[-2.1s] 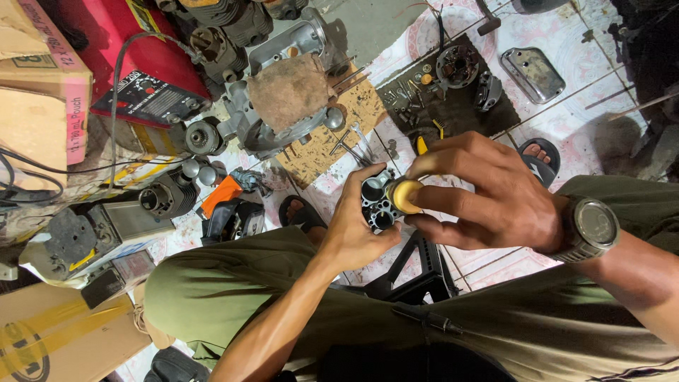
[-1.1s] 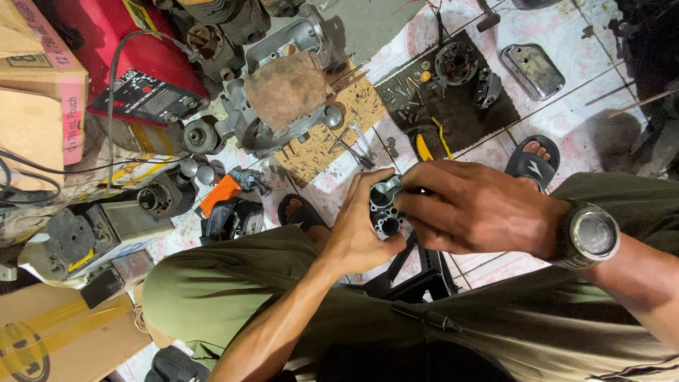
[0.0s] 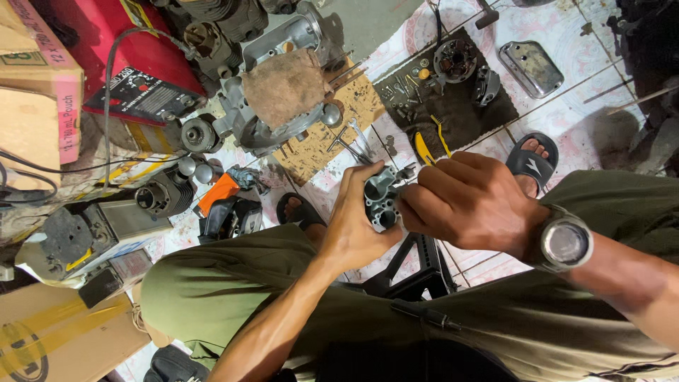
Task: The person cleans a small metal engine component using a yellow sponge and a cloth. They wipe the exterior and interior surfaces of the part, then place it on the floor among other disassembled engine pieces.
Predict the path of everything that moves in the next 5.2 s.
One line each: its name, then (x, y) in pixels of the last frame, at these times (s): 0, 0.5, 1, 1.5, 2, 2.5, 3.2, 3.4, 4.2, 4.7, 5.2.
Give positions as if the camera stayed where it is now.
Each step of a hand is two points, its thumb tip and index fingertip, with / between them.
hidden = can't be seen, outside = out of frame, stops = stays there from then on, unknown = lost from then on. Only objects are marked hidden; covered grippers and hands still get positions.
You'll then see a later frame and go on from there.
grey metal carburetor body: (383, 199) (381, 190) (387, 189) (393, 190) (392, 186) (394, 161) (406, 136) (406, 129) (446, 100) (459, 86) (455, 93)
yellow and black screwdriver: (437, 173) (463, 157) (455, 121) (448, 137) (460, 88) (463, 113) hidden hidden (465, 127) stops
small metal carburetor float bowl: (435, 85) (435, 85) (435, 85) (435, 85) (435, 85) (435, 85) (447, 76) (443, 75) (499, 53) (516, 36) (497, 43)
left hand: (398, 220)/(381, 162) (393, 218)/(371, 160) (395, 213)/(376, 153) (401, 216)/(380, 154) (396, 215)/(379, 149) (399, 195)/(379, 138) (408, 170)/(388, 129) (407, 165)/(387, 125) (454, 116)/(427, 104) (470, 97)/(434, 91) (468, 110)/(431, 98)
right hand: (396, 196)/(417, 198) (430, 174)/(439, 153) (455, 135)/(449, 115) (431, 158)/(426, 133) (455, 107)/(448, 94) (459, 122)/(465, 115) (439, 96)/(446, 93) (433, 92)/(446, 82) (486, 67)/(485, 67) (501, 56)/(500, 61) (487, 63)/(487, 64)

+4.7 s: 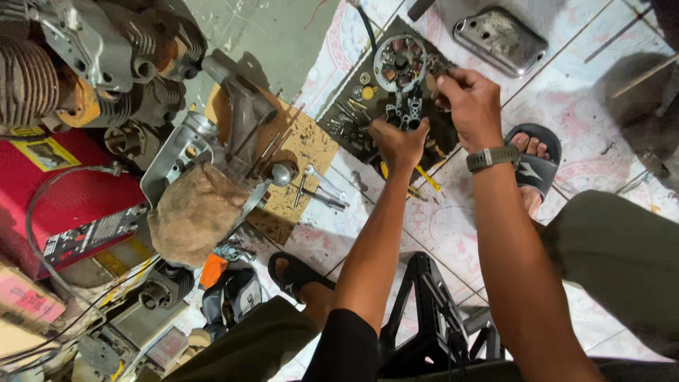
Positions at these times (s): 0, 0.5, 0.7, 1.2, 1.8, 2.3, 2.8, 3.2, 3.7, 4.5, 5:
small metal carburetor float bowl: (438, 74) (420, 87) (404, 96) (362, 168) (345, 190) (345, 187) (326, 190) (320, 191) (326, 187) (302, 208) outside
round yellow plastic float: (367, 92) (367, 92) (367, 92) (367, 92) (367, 92) (367, 92) (367, 92) (367, 92) (356, 103) (328, 129) (280, 346)
left hand: (424, 120)/(381, 117) (429, 126)/(383, 121) (424, 135)/(382, 125) (366, 175)/(348, 155) (343, 190)/(335, 175) (348, 189)/(335, 175) (330, 193)/(315, 178) (323, 195)/(308, 177) (329, 189)/(319, 171) (324, 205)/(308, 177) outside/(246, 352)
right hand: (439, 76)/(443, 74) (425, 87)/(427, 83) (408, 97)/(413, 92) (369, 173)/(372, 168) (372, 159)/(373, 146) (383, 112)/(380, 105) (370, 114)/(360, 135) (340, 136)/(347, 134) (368, 96)/(367, 98) (336, 123)/(344, 118) (288, 357)/(292, 329)

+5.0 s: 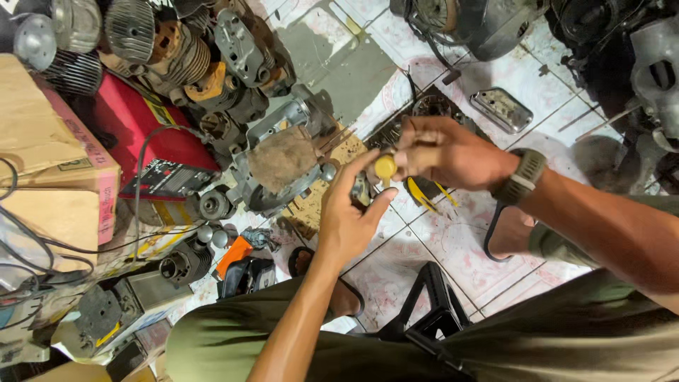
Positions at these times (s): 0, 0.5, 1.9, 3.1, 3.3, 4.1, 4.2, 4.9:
small metal carburetor float bowl: (362, 191) (366, 223) (353, 228) (348, 232) (351, 231) (358, 228) (358, 224) (370, 216)
round yellow plastic float: (385, 167) (392, 203) (372, 212) (366, 218) (369, 217) (388, 205) (392, 198) (396, 194)
left hand: (394, 191)/(375, 149) (402, 224)/(387, 184) (384, 232)/(367, 191) (380, 243)/(374, 202) (384, 241)/(375, 203) (389, 234)/(372, 185) (381, 234)/(364, 183) (373, 223)/(362, 183)
right hand: (397, 160)/(395, 157) (405, 192)/(407, 191) (403, 217)/(392, 208) (391, 236)/(385, 230) (390, 235)/(388, 228) (393, 220)/(383, 187) (397, 211)/(385, 184) (402, 207)/(408, 185)

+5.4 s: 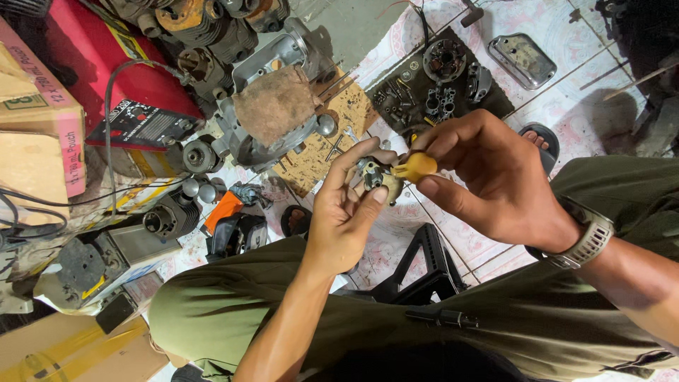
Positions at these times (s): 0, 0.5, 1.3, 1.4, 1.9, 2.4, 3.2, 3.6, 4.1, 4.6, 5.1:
small metal carburetor float bowl: (380, 179) (376, 193) (374, 210) (374, 211) (372, 216) (370, 219) (371, 215) (368, 217) (371, 229) stops
round yellow plastic float: (419, 167) (422, 184) (422, 198) (423, 199) (418, 203) (413, 204) (410, 191) (411, 189) (420, 207) (420, 225) (413, 231)
left hand: (383, 190)/(377, 143) (384, 206)/(380, 160) (378, 221)/(373, 182) (377, 223)/(373, 184) (370, 223)/(374, 191) (369, 230)/(365, 197) (380, 239)/(361, 192) (390, 239)/(360, 199) (390, 245)/(361, 220) stops
right hand: (426, 186)/(438, 155) (432, 206)/(445, 170) (434, 220)/(448, 180) (435, 221)/(447, 182) (429, 227)/(444, 186) (423, 230)/(440, 188) (422, 211)/(432, 175) (422, 209)/(430, 172) (434, 231)/(444, 191) (433, 255)/(445, 207) (422, 260)/(430, 223)

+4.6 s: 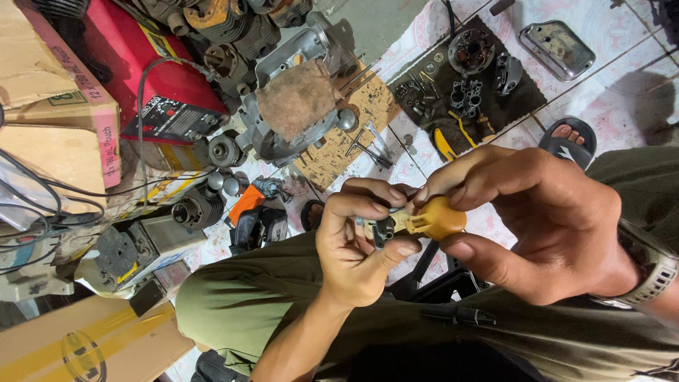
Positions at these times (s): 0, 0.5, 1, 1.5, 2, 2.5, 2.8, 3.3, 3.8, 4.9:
small metal carburetor float bowl: (388, 226) (387, 226) (384, 221) (379, 211) (382, 205) (382, 205) (379, 206) stops
round yellow plastic float: (440, 219) (432, 225) (425, 224) (413, 206) (414, 194) (409, 194) stops
left hand: (410, 242)/(379, 213) (409, 240)/(380, 214) (410, 237)/(383, 207) (407, 231)/(381, 194) (413, 228)/(381, 191) (413, 228)/(378, 193) (420, 224)/(379, 191) (412, 214)/(380, 187) (410, 218)/(379, 188) (411, 221)/(379, 188)
right hand: (453, 250)/(467, 201) (441, 255)/(451, 217) (431, 257)/(437, 218) (417, 241)/(424, 199) (413, 228)/(423, 191) (409, 215)/(416, 189) (410, 209)/(411, 188) (412, 204)/(405, 181) stops

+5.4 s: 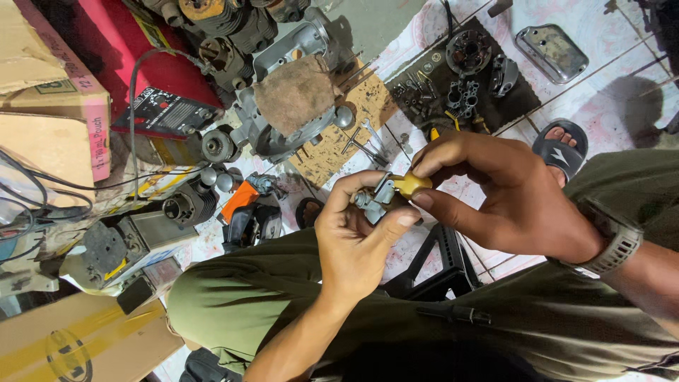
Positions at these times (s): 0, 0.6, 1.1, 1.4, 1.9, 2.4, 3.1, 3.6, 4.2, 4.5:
small metal carburetor float bowl: (378, 199) (379, 199) (386, 206) (387, 207) (391, 214) (396, 222) (398, 224) (402, 233) (380, 230) (379, 233)
round yellow plastic float: (413, 185) (419, 182) (427, 191) (426, 197) (430, 219) (445, 224) (439, 221) (454, 226) (440, 210) (439, 217)
left hand: (411, 210)/(382, 181) (409, 210)/(387, 168) (407, 226)/(395, 164) (406, 227)/(393, 162) (389, 217)/(398, 169) (395, 232)/(413, 181) (386, 231)/(411, 178) (390, 249)/(415, 180) (394, 235)/(380, 177) (396, 239)/(383, 185)
right hand: (418, 201)/(411, 178) (425, 198)/(423, 174) (432, 214)/(443, 177) (424, 225)/(436, 191) (426, 242)/(439, 210) (449, 248)/(458, 211) (441, 253)/(448, 214) (455, 263)/(471, 212) (450, 232)/(454, 197) (449, 242)/(452, 204)

